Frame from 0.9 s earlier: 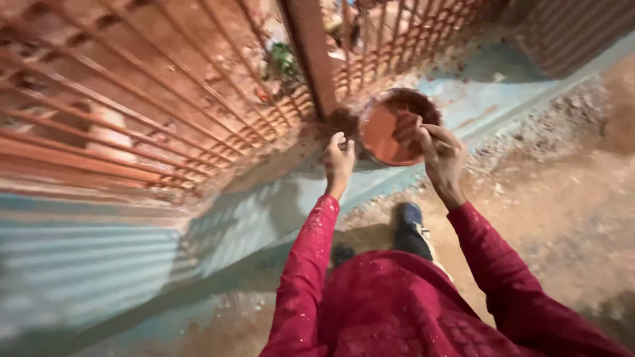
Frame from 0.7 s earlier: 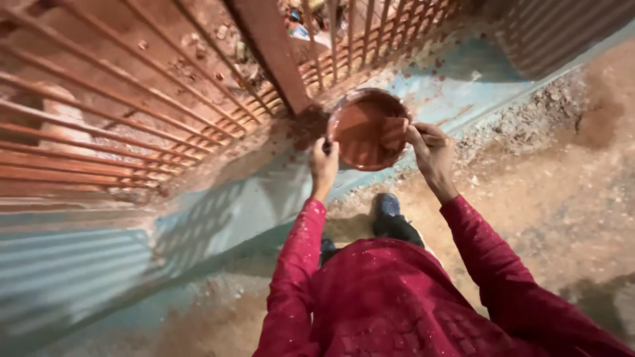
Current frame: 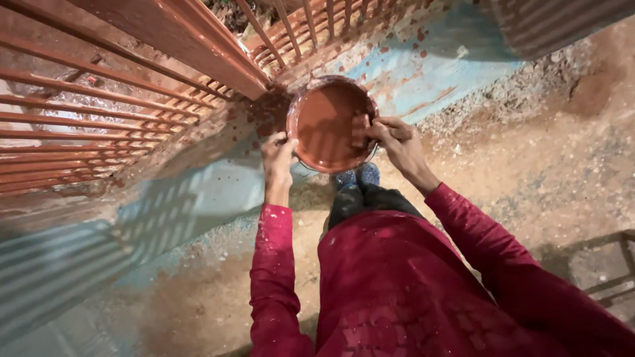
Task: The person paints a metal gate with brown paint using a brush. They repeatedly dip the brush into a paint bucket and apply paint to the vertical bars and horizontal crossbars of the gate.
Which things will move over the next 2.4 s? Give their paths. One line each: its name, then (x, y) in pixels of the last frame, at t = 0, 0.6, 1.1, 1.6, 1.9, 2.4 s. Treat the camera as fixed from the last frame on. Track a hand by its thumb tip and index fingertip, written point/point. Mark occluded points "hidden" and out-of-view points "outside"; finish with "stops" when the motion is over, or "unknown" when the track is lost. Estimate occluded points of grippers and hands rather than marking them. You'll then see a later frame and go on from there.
round bucket of brown paint: (333, 125) (414, 139) outside outside outside outside
paintbrush with wooden handle: (377, 130) (454, 164) outside outside outside outside
left hand: (295, 140)/(295, 139) (361, 149)/(362, 145) (546, 152)/(551, 149) outside outside outside
right hand: (378, 127)/(376, 121) (464, 161)/(456, 156) outside outside outside outside

